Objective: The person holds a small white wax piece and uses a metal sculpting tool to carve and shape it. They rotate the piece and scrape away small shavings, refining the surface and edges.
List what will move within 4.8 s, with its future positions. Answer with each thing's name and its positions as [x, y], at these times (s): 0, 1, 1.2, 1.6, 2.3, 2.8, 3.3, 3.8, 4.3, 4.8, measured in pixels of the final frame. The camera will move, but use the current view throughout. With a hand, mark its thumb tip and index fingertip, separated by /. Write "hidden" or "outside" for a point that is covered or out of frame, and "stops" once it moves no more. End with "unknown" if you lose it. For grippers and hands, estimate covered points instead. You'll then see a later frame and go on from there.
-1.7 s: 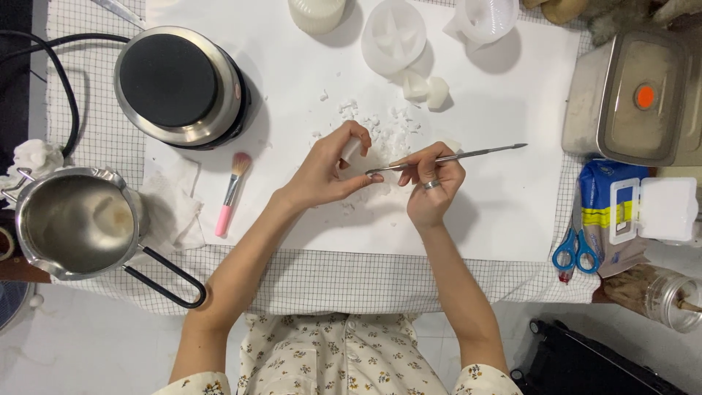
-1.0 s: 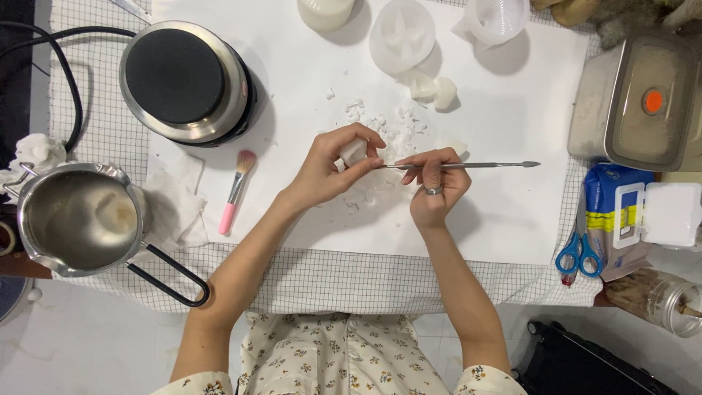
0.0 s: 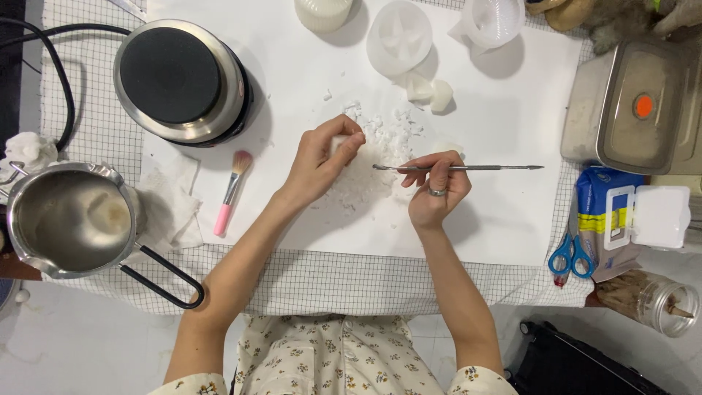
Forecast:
metal sculpting tool: [458, 168] [453, 147] [457, 148] [438, 151] [471, 162] [464, 184] [431, 220] [428, 228] [437, 227] [433, 238]
small white wax piece: [340, 144] [354, 146] [357, 147] [361, 157] [351, 145] [355, 147] [359, 148] [364, 157] [367, 164] [370, 166]
left hand: [363, 136]/[364, 144] [361, 140]/[377, 145] [373, 151]/[381, 132] [380, 160]/[387, 146] [373, 151]/[374, 129] [361, 134]/[374, 168] [371, 160]/[378, 131] [379, 186]/[385, 150] [387, 184]/[387, 148] [389, 187]/[391, 155]
right hand: [448, 159]/[420, 167] [448, 151]/[420, 174] [437, 136]/[478, 110] [443, 138]/[458, 108] [451, 152]/[425, 148] [442, 164]/[423, 164] [399, 202]/[391, 187] [391, 216]/[387, 194] [398, 217]/[393, 196] [393, 223]/[393, 201]

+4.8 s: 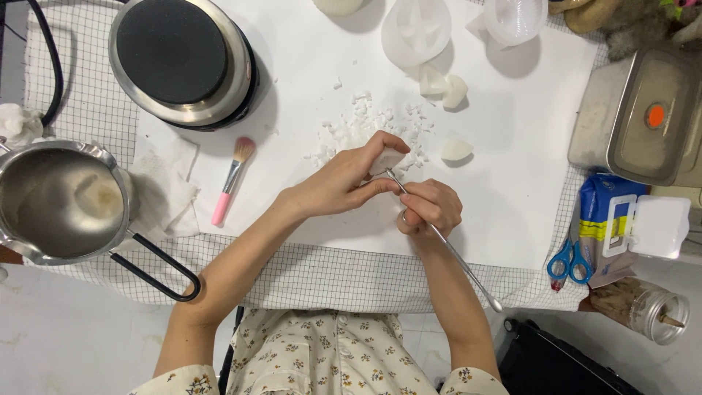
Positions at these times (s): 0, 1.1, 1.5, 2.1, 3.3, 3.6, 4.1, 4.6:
metal sculpting tool: [444, 239] [439, 244] [472, 194] [457, 222] [453, 221] [451, 225] [451, 234] [452, 236]
left hand: [404, 185]/[407, 151] [400, 187]/[407, 163] [402, 179]/[393, 170] [405, 192]/[395, 155] [405, 190]/[394, 145] [404, 189]/[396, 148] [404, 193]/[396, 158] [402, 192]/[395, 163]
right hand: [404, 221]/[403, 198] [398, 223]/[401, 199] [428, 190]/[412, 176] [416, 211]/[404, 190] [413, 208]/[405, 188] [411, 213]/[403, 191] [411, 222]/[403, 196] [408, 217]/[403, 196]

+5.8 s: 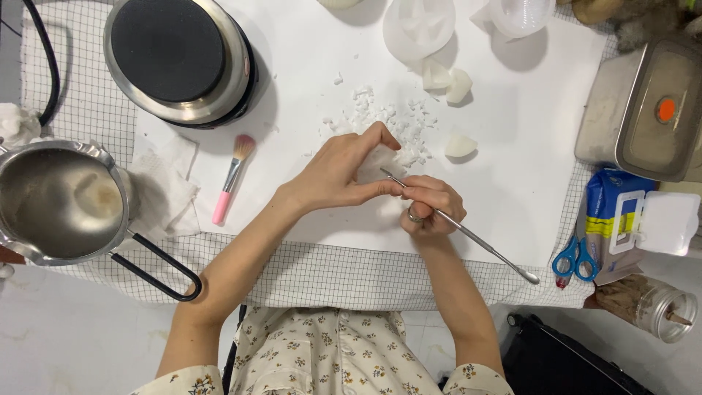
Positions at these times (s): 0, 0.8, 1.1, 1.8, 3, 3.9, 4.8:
metal sculpting tool: [460, 226] [451, 235] [451, 236] [450, 237] [447, 240] [464, 198] [453, 217]
small white wax piece: [377, 162] [379, 165] [380, 166] [383, 167] [386, 171] [382, 171] [381, 149]
left hand: [406, 194]/[395, 150] [402, 193]/[395, 158] [401, 189]/[393, 157] [401, 191]/[394, 164] [400, 193]/[399, 169] [400, 181]/[394, 172] [400, 177]/[401, 141]
right hand: [415, 212]/[406, 193] [408, 219]/[401, 195] [410, 216]/[403, 196] [406, 219]/[399, 196] [403, 222]/[399, 199] [414, 186]/[396, 178] [421, 204]/[409, 179]

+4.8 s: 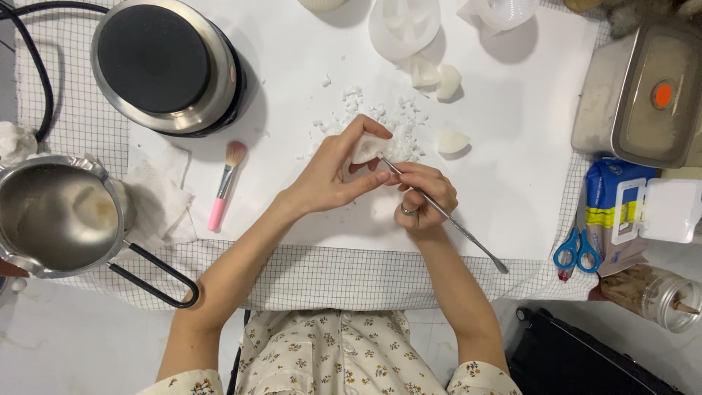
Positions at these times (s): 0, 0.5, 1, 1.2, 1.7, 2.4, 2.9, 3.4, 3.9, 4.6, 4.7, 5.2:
metal sculpting tool: [444, 214] [437, 209] [444, 204] [437, 189] [430, 160] [407, 167] [389, 179] stops
small white wax piece: [370, 148] [347, 133] [348, 131] [357, 134] [349, 119] [349, 123] [351, 122] [358, 127] stops
left hand: [390, 176]/[390, 140] [382, 154]/[371, 118] [372, 138]/[373, 114] [367, 138]/[383, 119] [365, 125]/[360, 89] [368, 134]/[368, 110] [371, 139]/[367, 100] [370, 137]/[368, 103] [371, 139]/[367, 115] [370, 135]/[369, 119] [359, 120]/[371, 118] [349, 112]/[374, 119]
right hand: [411, 202]/[400, 178] [409, 195]/[401, 179] [424, 194]/[416, 177] [421, 175]/[415, 163] [438, 164]/[434, 145] [401, 145]/[392, 135] [369, 166]/[363, 155] [370, 166]/[364, 154] [371, 164]/[364, 152] [367, 161]/[364, 151] [369, 161]/[364, 152] [372, 158]/[368, 149]

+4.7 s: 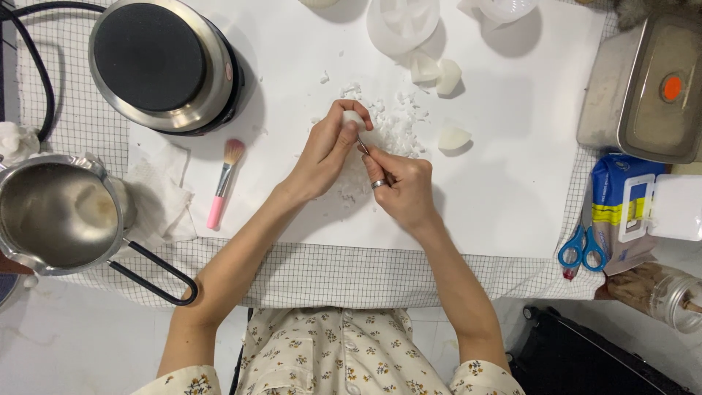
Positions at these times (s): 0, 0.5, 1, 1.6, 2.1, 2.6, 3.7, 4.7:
metal sculpting tool: [389, 180] [389, 180] [391, 182] [391, 181] [390, 183] [389, 186] [622, 275] [664, 329]
small white wax piece: [353, 121] [354, 122] [341, 129] [325, 117] [335, 138] [333, 127] hidden [404, 171]
left hand: [354, 117]/[368, 115] [344, 109]/[370, 116] [334, 100]/[359, 111] [366, 122]/[337, 109] [334, 102]/[361, 115] [327, 97]/[357, 116] [425, 135]/[424, 150] [458, 184]/[429, 170]
right hand: [367, 158]/[361, 150] [370, 155]/[366, 147] [370, 153]/[369, 146] [369, 154]/[369, 147] [368, 156]/[367, 151] [368, 167]/[366, 156] [554, 223]/[509, 197] [561, 275]/[523, 232]

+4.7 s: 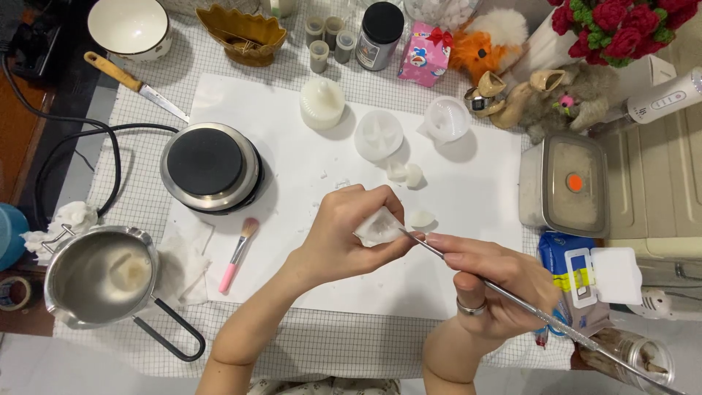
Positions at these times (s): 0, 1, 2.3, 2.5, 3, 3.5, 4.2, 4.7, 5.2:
metal sculpting tool: [526, 305] [509, 306] [505, 301] [505, 306] [489, 311] [499, 297] [518, 255] [499, 258] [500, 255]
small white wax piece: [378, 227] [375, 245] [375, 245] [378, 250] [374, 231] [375, 234] [378, 227] [366, 195] [370, 219]
left hand: [414, 235]/[394, 226] [417, 236]/[386, 239] [414, 224]/[386, 233] [420, 232]/[393, 237] [411, 215]/[383, 223] [407, 214]/[389, 225] [408, 233]/[399, 226] [399, 193]/[382, 193] [399, 208]/[385, 212]
right hand: [466, 275]/[451, 259] [451, 294]/[441, 271] [449, 287]/[439, 268] [435, 288]/[430, 266] [450, 304]/[443, 276] [430, 287]/[426, 258] [434, 259]/[416, 238] [427, 234]/[416, 220] [423, 241]/[410, 230]

